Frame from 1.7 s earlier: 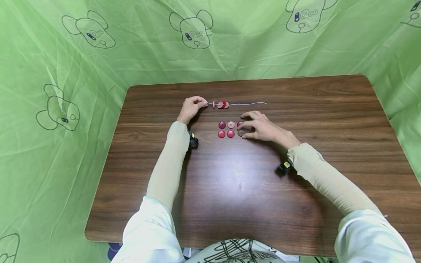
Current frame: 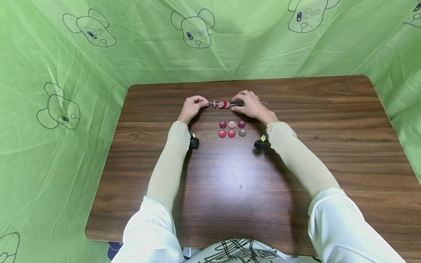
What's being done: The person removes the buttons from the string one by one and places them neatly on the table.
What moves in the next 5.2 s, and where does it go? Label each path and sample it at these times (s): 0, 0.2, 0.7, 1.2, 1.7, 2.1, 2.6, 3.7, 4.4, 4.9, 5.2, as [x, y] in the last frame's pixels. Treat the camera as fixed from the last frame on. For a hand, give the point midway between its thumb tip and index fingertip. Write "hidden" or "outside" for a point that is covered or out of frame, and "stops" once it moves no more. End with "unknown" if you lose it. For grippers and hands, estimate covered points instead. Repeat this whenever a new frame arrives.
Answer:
small pink button: [228, 105] [228, 105] [228, 105] [229, 105] [231, 105] [235, 106] [241, 105] [251, 103] [259, 103] [266, 102] [269, 101]
right hand: [232, 104] [230, 104] [226, 105] [226, 106] [230, 105] [234, 105] [240, 104] [251, 103] [259, 101] [266, 100] [270, 100]

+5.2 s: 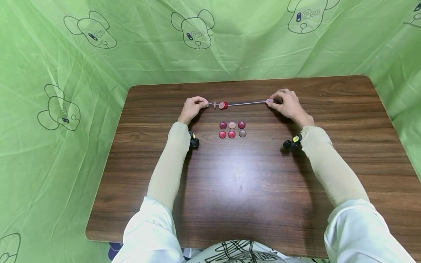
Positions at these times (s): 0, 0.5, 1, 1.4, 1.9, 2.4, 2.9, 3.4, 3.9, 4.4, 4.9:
small pink button: [270, 102] [272, 102] [268, 105] [262, 110] [256, 117] [252, 123] stops
right hand: [270, 101] [273, 101] [269, 104] [262, 110] [256, 117] [252, 123] [251, 123] [251, 119] [243, 107] [234, 105] [226, 104]

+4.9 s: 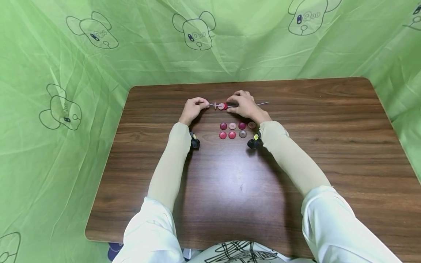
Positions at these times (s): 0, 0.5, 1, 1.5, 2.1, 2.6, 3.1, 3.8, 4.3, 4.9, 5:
red button: [226, 106] [226, 106] [225, 106] [227, 106] [232, 105] [237, 106] [241, 105] [245, 105] [250, 106] [255, 105] [255, 105]
right hand: [226, 105] [224, 106] [223, 106] [226, 106] [231, 106] [236, 106] [240, 106] [245, 105] [250, 106] [254, 106] [255, 106]

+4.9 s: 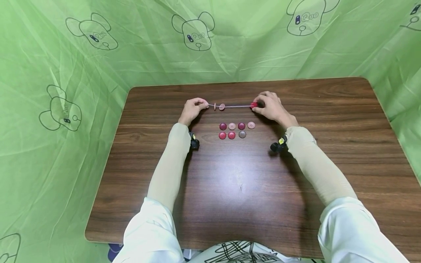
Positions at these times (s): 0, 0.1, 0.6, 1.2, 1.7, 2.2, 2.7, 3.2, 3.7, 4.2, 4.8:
red button: [254, 105] [255, 105] [257, 105] [260, 105] [264, 105] [268, 105] [271, 105] [273, 106] [271, 108] [269, 111] [271, 113]
right hand: [254, 106] [255, 106] [257, 106] [261, 105] [265, 105] [268, 105] [272, 105] [274, 106] [272, 107] [269, 111] [272, 114]

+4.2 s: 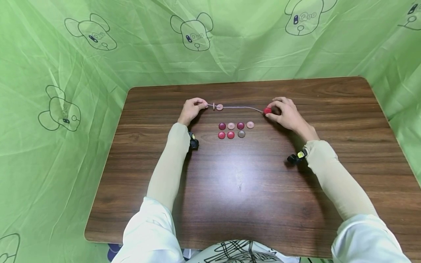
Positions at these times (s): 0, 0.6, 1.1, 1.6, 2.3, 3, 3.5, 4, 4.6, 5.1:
red button: [268, 111] [270, 113] [273, 114] [265, 121] [254, 133] stops
right hand: [268, 111] [271, 113] [274, 114] [265, 122] [253, 133] [251, 132] [251, 132] [247, 120] [233, 111] [226, 108]

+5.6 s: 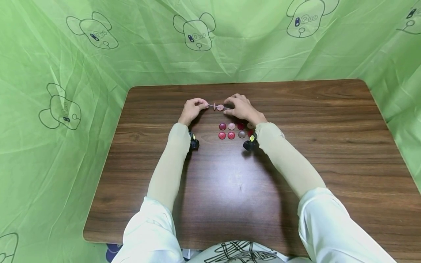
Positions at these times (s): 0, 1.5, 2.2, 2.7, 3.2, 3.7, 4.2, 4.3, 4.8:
light pink button: [220, 107] [223, 107] [232, 105] [240, 104] [247, 103] [254, 103] [261, 102] [263, 102] [269, 102]
thin lilac string: [229, 109] [218, 106] [224, 105] [232, 104] [237, 104] stops
right hand: [223, 107] [222, 106] [232, 104] [240, 103] [247, 102] [254, 102] [262, 101] [263, 101] [269, 101]

